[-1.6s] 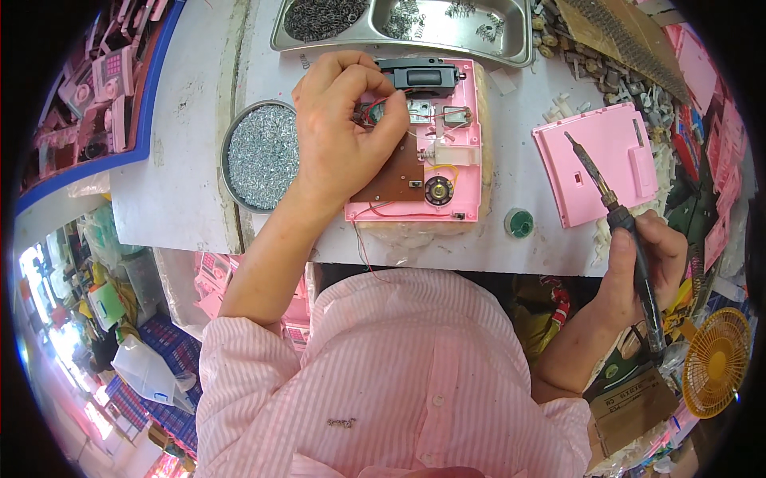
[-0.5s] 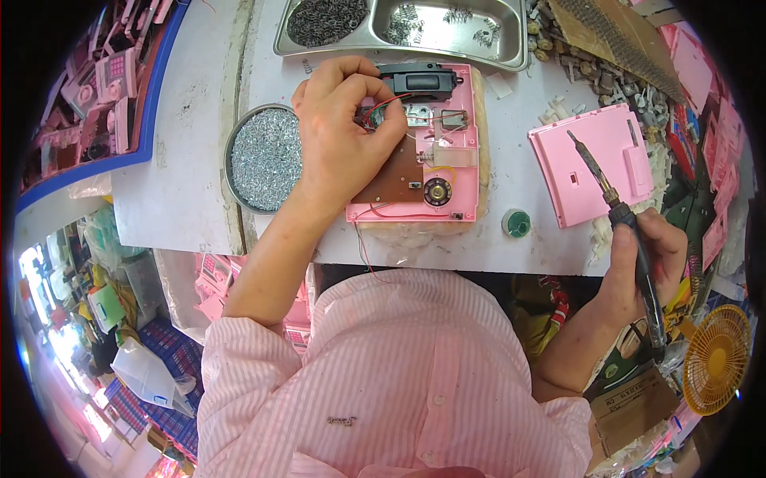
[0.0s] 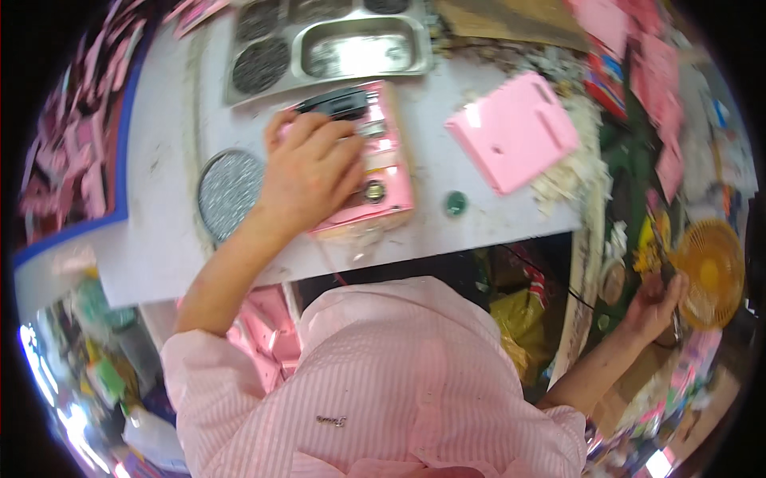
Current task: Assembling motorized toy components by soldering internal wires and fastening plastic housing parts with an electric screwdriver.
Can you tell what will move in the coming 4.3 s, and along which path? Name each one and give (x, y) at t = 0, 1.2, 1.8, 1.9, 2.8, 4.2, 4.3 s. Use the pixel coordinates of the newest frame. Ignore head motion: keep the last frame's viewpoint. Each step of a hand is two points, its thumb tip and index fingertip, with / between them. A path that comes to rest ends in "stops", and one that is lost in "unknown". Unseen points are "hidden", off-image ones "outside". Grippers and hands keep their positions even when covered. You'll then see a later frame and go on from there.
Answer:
pink plastic back cover: (515, 131) (515, 131) (502, 114) (493, 103) (530, 149) (335, 158) (335, 158)
pink toy housing with motor and speaker: (365, 161) (353, 162) (351, 164) (351, 161) (344, 163) hidden hidden
left hand: (347, 165)/(350, 141) (359, 170)/(371, 126) (349, 180)/(358, 134) (342, 190)/(351, 147) (362, 194)/(358, 127) (242, 192)/(235, 194) (239, 189)/(232, 193)
right hand: (670, 271)/(671, 271) (523, 190)/(525, 173) (506, 172)/(531, 156) (498, 164)/(525, 149) (583, 174)/(571, 138) outside outside

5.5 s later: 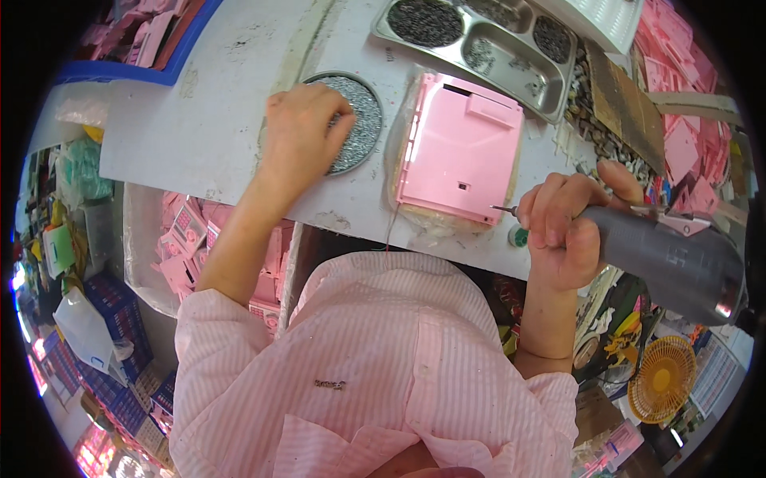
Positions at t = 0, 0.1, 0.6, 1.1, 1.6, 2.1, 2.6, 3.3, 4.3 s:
gray electric screwdriver: (646, 253) (639, 270) (616, 271) (655, 298) (656, 221) (673, 208) (664, 140) (669, 124) (589, 109)
left hand: (348, 118)/(343, 111) (340, 101)/(332, 99) (364, 110)/(360, 105) (478, 233)/(489, 223) (473, 174)/(464, 174) (482, 182)/(487, 175) (434, 105)/(427, 92) (372, 128)/(358, 130) (388, 139)/(381, 125)
right hand: (585, 236)/(602, 145) (577, 252)/(604, 172) (541, 237)/(565, 195) (614, 320)/(641, 229) (598, 184)/(614, 147) (625, 184)/(625, 112) (597, 92)/(610, 72) (628, 106)/(604, 32) (513, 118)/(509, 32)

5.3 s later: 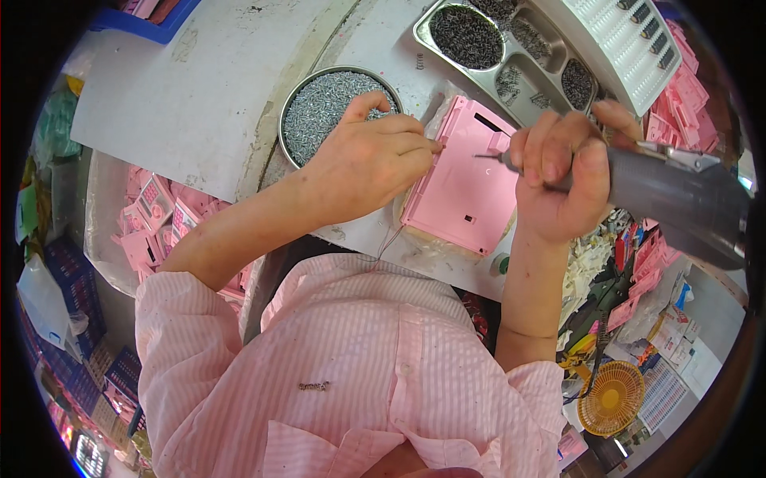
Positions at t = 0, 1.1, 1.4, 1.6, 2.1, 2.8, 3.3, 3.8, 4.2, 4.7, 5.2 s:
pink plastic back cover: (464, 177) (464, 177) (464, 177) (464, 177) (464, 177) (486, 159) (177, 247) hidden hidden hidden hidden
gray electric screwdriver: (646, 191) (634, 196) (622, 168) (588, 144) (634, 207) (532, 243) (668, 274) (646, 211) (668, 176) stops
pink toy housing with circuit board and wires: hidden hidden hidden hidden hidden hidden hidden outside hidden (472, 199) (485, 174)
left hand: (417, 171)/(423, 162) (436, 163)/(436, 154) (423, 143)/(416, 137) (402, 144)/(390, 137) (430, 179)/(429, 173) (479, 143)/(493, 124) (163, 207)/(155, 174) outside unknown
right hand: (590, 149)/(600, 94) (554, 157)/(564, 73) (513, 120)/(525, 76) (455, 111)/(474, 98) (538, 188)/(553, 102) (402, 239)/(422, 208) (678, 328)/(691, 265) (637, 258)/(662, 217) (605, 283)/(648, 254) (503, 181)/(493, 175) (513, 171)/(524, 186)

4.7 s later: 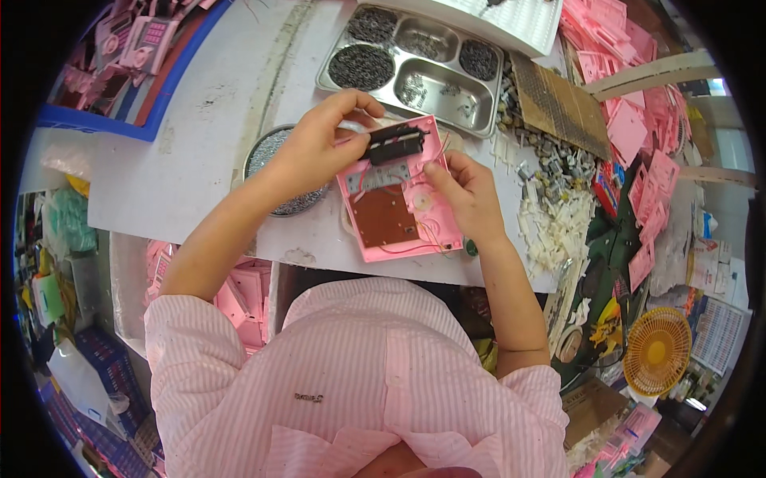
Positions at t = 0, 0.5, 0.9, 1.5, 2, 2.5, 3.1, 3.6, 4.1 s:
pink toy housing with circuit board and wires: (399, 191) (412, 169) (404, 177) (407, 178) (404, 177) (402, 176) (402, 177) (400, 178) (388, 183)
left hand: (368, 143)/(377, 113) (369, 222)/(373, 212) (368, 238)/(374, 228) (413, 205)/(419, 195) (385, 272)/(392, 265) (382, 268)/(390, 261) (348, 254)/(349, 217) (349, 286)/(333, 285) (350, 251)/(351, 236)
right hand: (426, 168)/(421, 168) (443, 158)/(465, 169) (441, 180)/(463, 196) (548, 219)/(537, 242) (404, 262)/(413, 229) (399, 264)/(400, 228) (373, 249)/(361, 216) (364, 241)/(358, 222) (367, 251)/(373, 234)

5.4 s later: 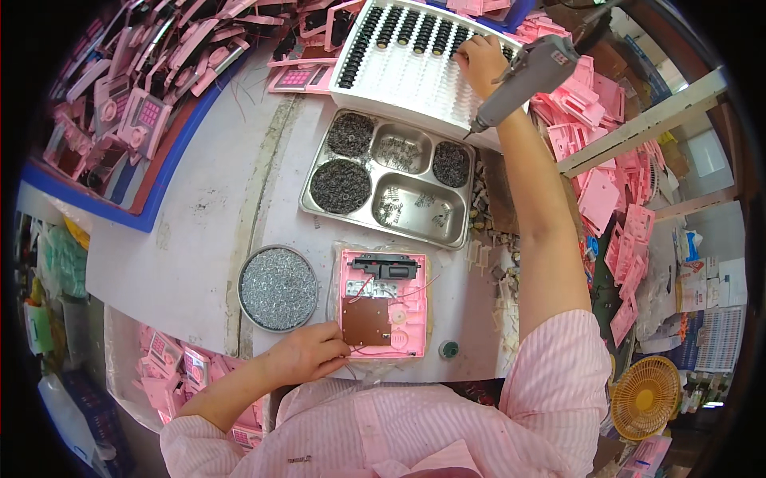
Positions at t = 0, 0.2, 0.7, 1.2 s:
small round black speaker: hidden hidden (424, 315) (402, 334)
left hand: (345, 365)/(347, 357) (345, 358)/(356, 347) stops
right hand: (454, 53)/(458, 51) (494, 64)/(502, 59) (431, 325)/(434, 319) (405, 341)/(415, 338)

